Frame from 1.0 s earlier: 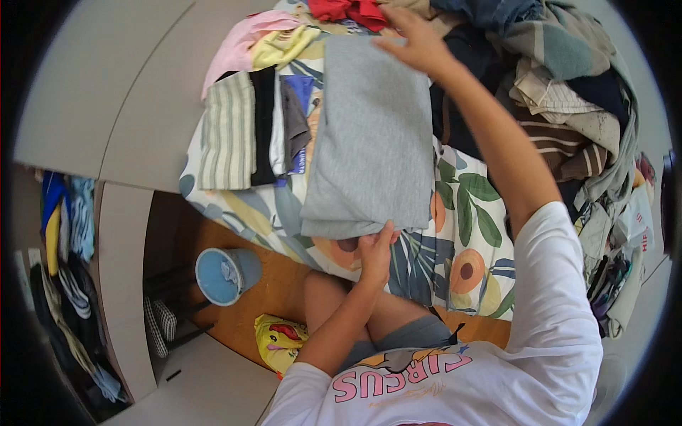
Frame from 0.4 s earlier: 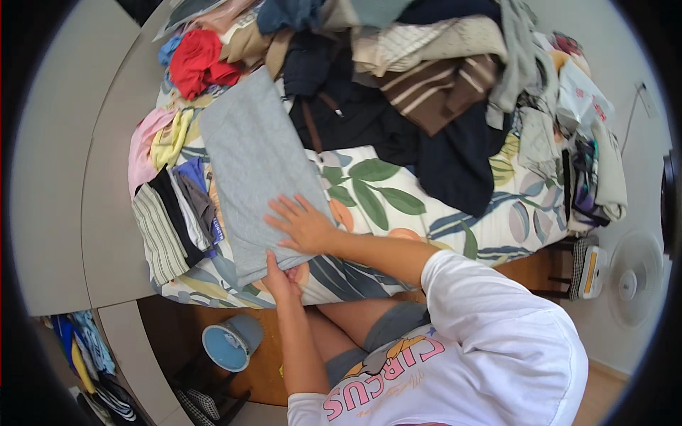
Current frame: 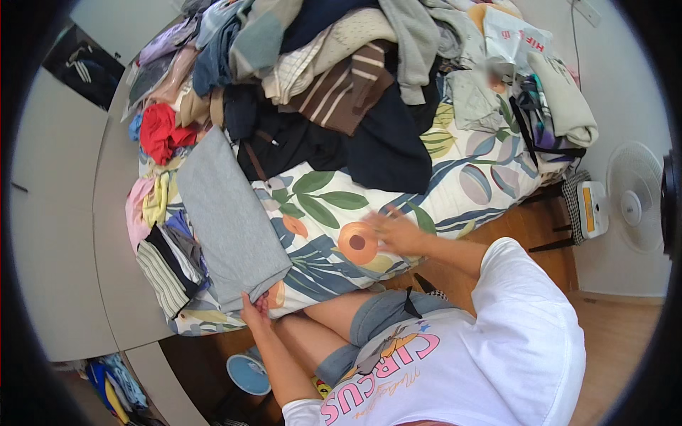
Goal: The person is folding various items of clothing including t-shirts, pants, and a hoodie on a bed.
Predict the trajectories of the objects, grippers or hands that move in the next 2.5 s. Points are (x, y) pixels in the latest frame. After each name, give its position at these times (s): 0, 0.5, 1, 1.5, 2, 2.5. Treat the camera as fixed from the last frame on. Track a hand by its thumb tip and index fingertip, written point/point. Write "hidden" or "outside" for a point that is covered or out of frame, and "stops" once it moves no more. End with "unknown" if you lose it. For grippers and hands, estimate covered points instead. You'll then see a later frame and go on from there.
beige and teal argyle sweater: (259, 38) (259, 38) (259, 38) (259, 38) (274, 43) (335, 194)
left hand: (242, 294)/(250, 293) (273, 299)/(272, 298) (332, 260)/(309, 243) (340, 261)/(317, 244) (339, 259)/(319, 243) (374, 282)/(366, 266)
right hand: (379, 253)/(362, 235) (465, 183)/(472, 165) (466, 179)/(473, 162) (332, 25)/outside (291, 113)/(290, 97) (367, 280)/(370, 264)

